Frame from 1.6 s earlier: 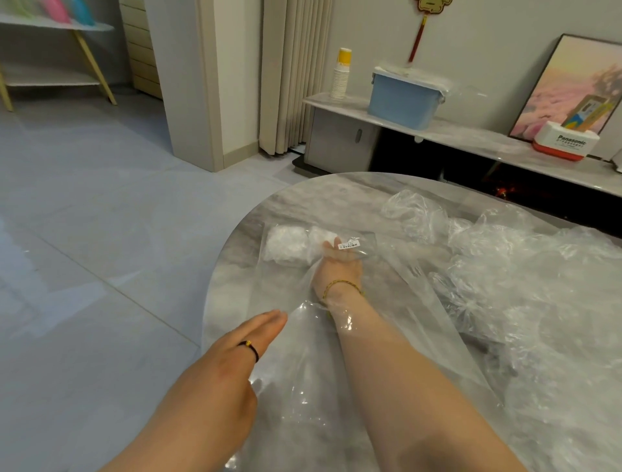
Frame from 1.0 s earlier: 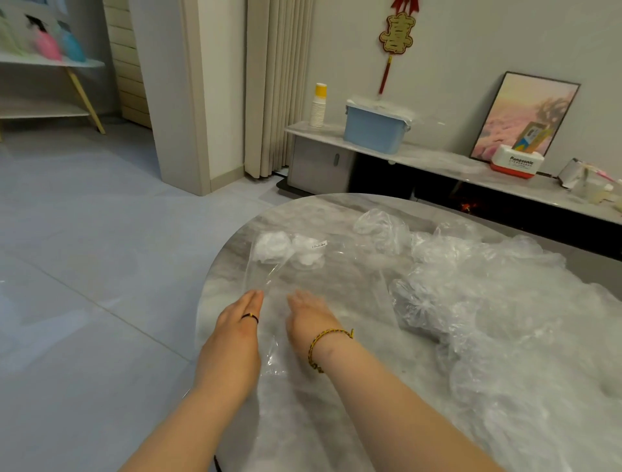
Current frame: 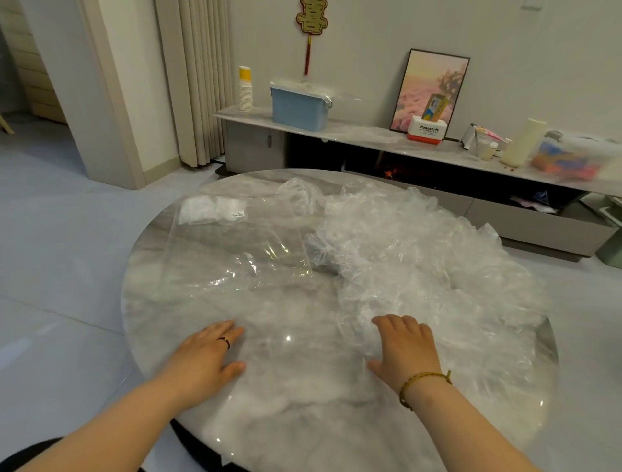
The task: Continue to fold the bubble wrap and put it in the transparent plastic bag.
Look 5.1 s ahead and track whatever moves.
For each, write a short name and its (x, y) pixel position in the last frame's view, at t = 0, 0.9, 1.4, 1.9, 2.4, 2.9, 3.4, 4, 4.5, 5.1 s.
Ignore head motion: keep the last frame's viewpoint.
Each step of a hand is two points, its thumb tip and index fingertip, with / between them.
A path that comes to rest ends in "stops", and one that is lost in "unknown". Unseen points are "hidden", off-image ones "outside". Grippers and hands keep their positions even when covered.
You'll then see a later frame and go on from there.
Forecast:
clear elastic-rimmed plastic wrap: (374, 326) (292, 351) (264, 361) (279, 357) (269, 353) (272, 348) (280, 351) (270, 350) (270, 354) (274, 349)
left hand: (250, 349)/(248, 305) (252, 382)/(254, 384) (231, 386)/(243, 371) (260, 402)/(261, 388) (238, 427)/(245, 426) (246, 360)/(244, 361) (249, 350)/(271, 329) (258, 382)/(260, 367) (270, 413)/(280, 326) (249, 340)/(261, 336)
right hand: (364, 341)/(368, 302) (276, 403)/(265, 373) (280, 379)/(286, 331) (309, 318)/(313, 334) (273, 367)/(274, 343) (288, 355)/(297, 375) (299, 342)/(295, 337) (277, 350)/(271, 342) (280, 375)/(281, 373) (297, 363)/(290, 341)

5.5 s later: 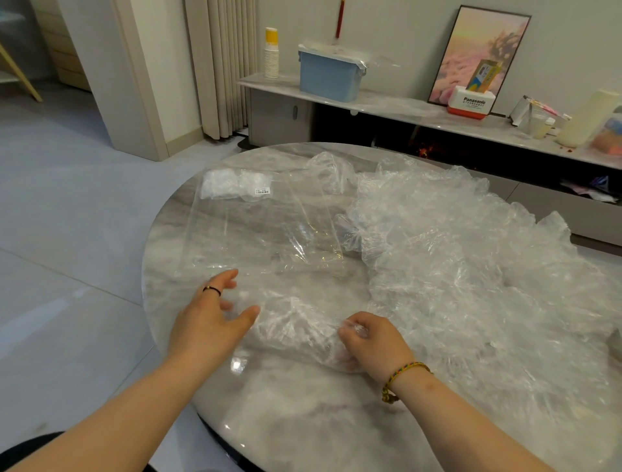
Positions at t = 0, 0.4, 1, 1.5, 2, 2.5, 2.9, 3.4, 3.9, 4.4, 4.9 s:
clear elastic-rimmed plastic wrap: (296, 329) (299, 333) (291, 331) (294, 332) (300, 365) (305, 313) (325, 289) (304, 350) (299, 322) (302, 325) (299, 328)
left hand: (253, 298)/(238, 263) (298, 336)/(283, 352) (302, 332)/(278, 325) (305, 324)/(282, 319) (303, 342)/(296, 326) (308, 308)/(286, 291) (324, 302)/(322, 289) (291, 358)/(306, 356) (285, 324)/(273, 308) (310, 327)/(291, 332) (297, 370)/(287, 361)
right hand: (337, 321)/(339, 331) (332, 326)/(330, 313) (312, 330)/(308, 334) (304, 332)/(314, 333) (334, 321)/(324, 286) (315, 306)/(315, 322) (320, 295)/(313, 287) (304, 374)/(307, 372) (314, 320)/(319, 316) (316, 316)/(319, 296) (302, 327)/(300, 320)

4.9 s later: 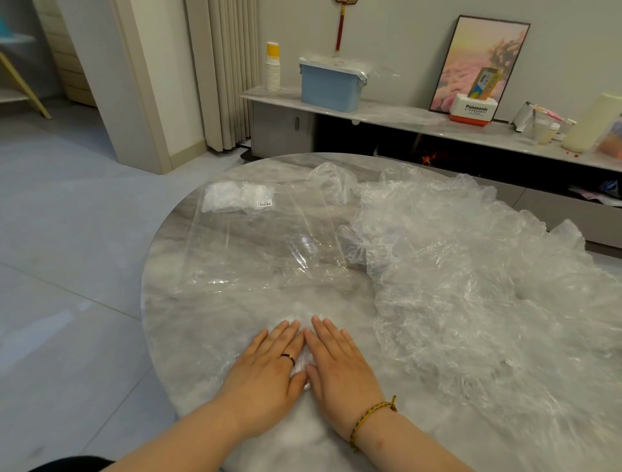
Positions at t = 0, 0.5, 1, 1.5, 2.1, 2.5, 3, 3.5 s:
clear elastic-rimmed plastic wrap: (303, 346) (303, 348) (302, 349) (312, 332) (307, 313) (322, 292) (310, 357) (314, 361)
left hand: (302, 392)/(291, 381) (307, 367)/(287, 382) (296, 341)/(268, 302) (295, 335)/(282, 317) (232, 261)/(234, 271) (236, 278)/(238, 284) (237, 296)/(230, 269) (243, 304)/(219, 250)
right hand: (306, 346)/(304, 337) (310, 346)/(307, 368) (312, 333)/(326, 299) (307, 331)/(341, 293) (304, 314)/(303, 313) (321, 296)/(321, 284) (355, 360)/(300, 318) (318, 338)/(341, 324)

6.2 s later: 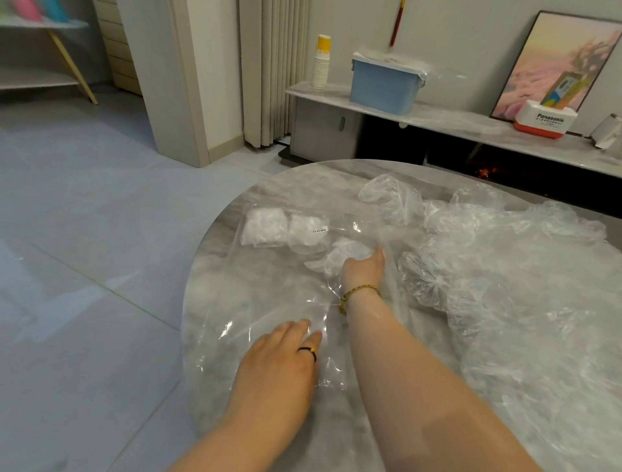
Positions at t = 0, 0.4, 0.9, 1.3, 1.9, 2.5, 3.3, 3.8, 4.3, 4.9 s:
transparent plastic bag: (303, 297) (304, 295) (305, 291) (304, 292) (305, 290) (301, 291) (301, 269) (310, 275) stops
clear elastic-rimmed plastic wrap: (342, 258) (342, 251) (341, 244) (341, 239) (340, 234) (333, 232) (336, 220) stops
clear elastic-rimmed plastic wrap: hidden hidden hidden hidden hidden hidden hidden hidden (480, 382) outside
left hand: (307, 374)/(312, 370) (310, 362)/(300, 312) (313, 365)/(303, 312) (313, 365)/(303, 312) (314, 367)/(304, 312) (314, 350)/(303, 304) (275, 335)/(271, 325) (346, 441)/(340, 370) outside/(373, 353) outside

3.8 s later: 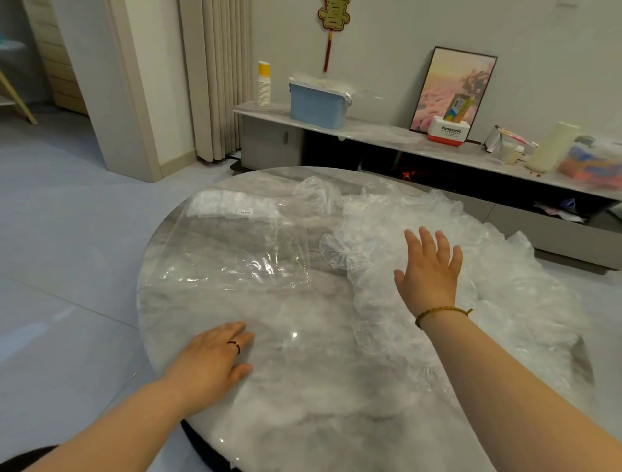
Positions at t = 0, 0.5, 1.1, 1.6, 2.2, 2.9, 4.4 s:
clear elastic-rimmed plastic wrap: hidden (331, 284) (299, 368) (296, 371) (293, 374) (289, 366) (297, 378)
left hand: (264, 351)/(263, 311) (275, 352)/(276, 284) (257, 419)/(245, 431) (264, 430)/(247, 440) (262, 337)/(252, 347) (253, 341)/(256, 316) (280, 327)/(254, 347)
right hand: (398, 259)/(411, 223) (354, 299)/(352, 297) (336, 430)/(329, 421) (323, 391)/(337, 395) (329, 340)/(332, 348) (330, 327)/(329, 331) (331, 321)/(330, 329)

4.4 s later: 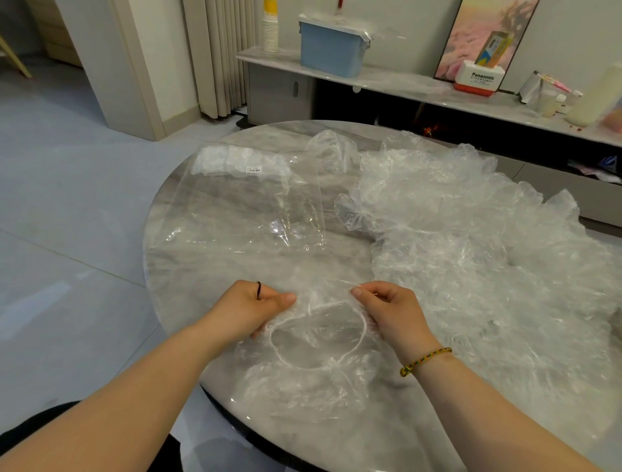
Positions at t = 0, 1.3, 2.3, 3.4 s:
clear elastic-rimmed plastic wrap: (313, 346) (296, 329) (317, 320) (314, 322)
left hand: (294, 292)/(267, 313) (291, 403)/(307, 346) (296, 315)/(298, 308) (295, 357)/(300, 346)
right hand: (350, 287)/(349, 296) (328, 378)/(316, 352) (337, 311)/(334, 308) (342, 331)/(326, 335)

